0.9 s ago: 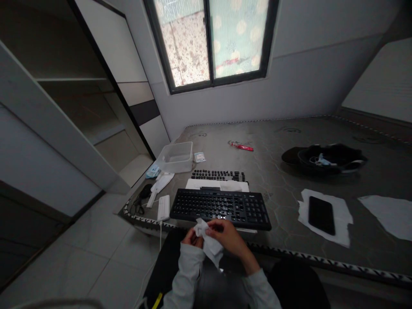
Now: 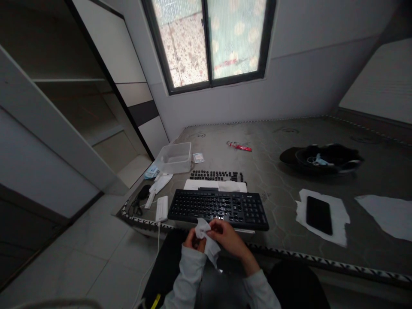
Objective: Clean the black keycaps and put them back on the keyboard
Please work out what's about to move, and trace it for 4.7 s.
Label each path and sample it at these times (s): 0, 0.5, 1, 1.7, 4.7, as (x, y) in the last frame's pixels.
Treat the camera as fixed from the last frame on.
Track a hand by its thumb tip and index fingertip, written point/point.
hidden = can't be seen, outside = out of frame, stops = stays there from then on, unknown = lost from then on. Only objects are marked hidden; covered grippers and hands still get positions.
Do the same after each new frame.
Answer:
white cleaning wipe: (207, 238) (206, 237) (210, 239) (211, 239) (201, 233)

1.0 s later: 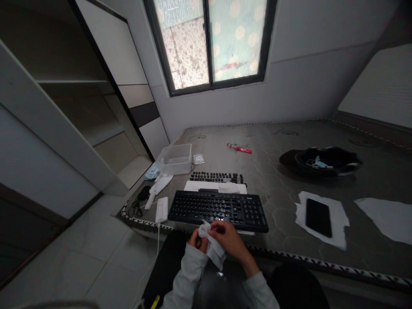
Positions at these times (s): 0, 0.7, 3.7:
white cleaning wipe: (210, 240) (211, 240) (201, 234)
left hand: (210, 235)/(207, 231) (207, 236)/(207, 229) (205, 234)/(199, 229)

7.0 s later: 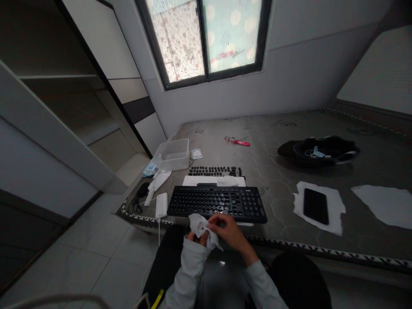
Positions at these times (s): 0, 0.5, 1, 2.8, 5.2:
right hand: (207, 226)/(208, 225) (207, 226)/(207, 226) (207, 226)/(207, 226) (209, 225)/(207, 225) (237, 193)/(240, 197)

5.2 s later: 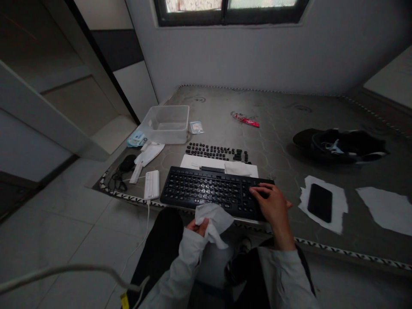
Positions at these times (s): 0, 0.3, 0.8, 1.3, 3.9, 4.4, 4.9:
white cleaning wipe: (214, 221) (213, 221) (213, 222) (213, 223) (226, 217) (205, 208) (205, 203)
right hand: (253, 186)/(252, 190) (254, 187)/(253, 190) (255, 188)/(253, 191) (254, 187)/(253, 191) (226, 216)/(225, 195) (264, 162)/(263, 164) (253, 162)/(249, 162)

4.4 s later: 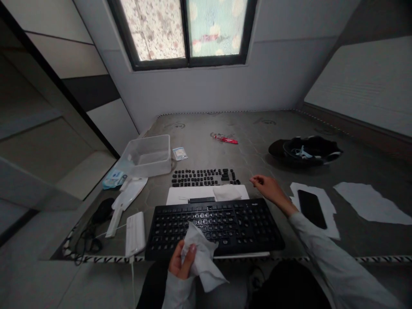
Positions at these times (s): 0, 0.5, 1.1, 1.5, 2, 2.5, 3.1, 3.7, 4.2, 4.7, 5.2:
white cleaning wipe: (202, 256) (201, 249) (203, 256) (208, 258) (222, 261) (238, 262) (244, 270) (231, 261) (225, 268) (232, 274) (233, 283)
black keycap: (238, 182) (238, 181) (245, 176) (253, 188) (232, 267) (244, 262) (241, 261) (237, 260) hidden hidden hidden
left hand: (194, 246)/(189, 242) (195, 243)/(193, 242) (194, 245)/(188, 242) (203, 247)/(198, 244) (218, 263)/(214, 250) (233, 299)/(232, 253) (249, 289)/(236, 266) (224, 271)/(218, 251) (222, 273)/(218, 260) (223, 263)/(223, 262) (221, 266)/(225, 261)
right hand: (252, 181)/(251, 183) (241, 181)/(239, 181) (247, 178)/(246, 177) (253, 191)/(253, 190) (236, 274)/(233, 262) (249, 270)/(243, 259) (243, 282)/(235, 271) (240, 252)/(232, 244) (224, 284)/(217, 260) (231, 262)/(225, 259) (228, 274)/(222, 265)

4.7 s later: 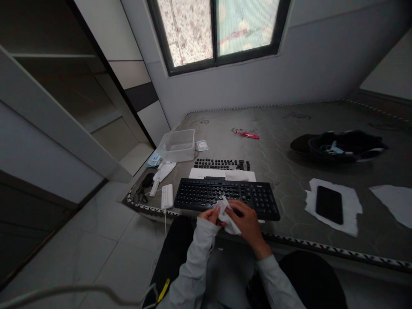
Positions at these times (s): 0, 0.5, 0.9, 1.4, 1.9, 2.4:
left hand: (220, 206)/(223, 212) (219, 207)/(225, 212) (227, 212)/(228, 212) (225, 211)/(228, 212) stops

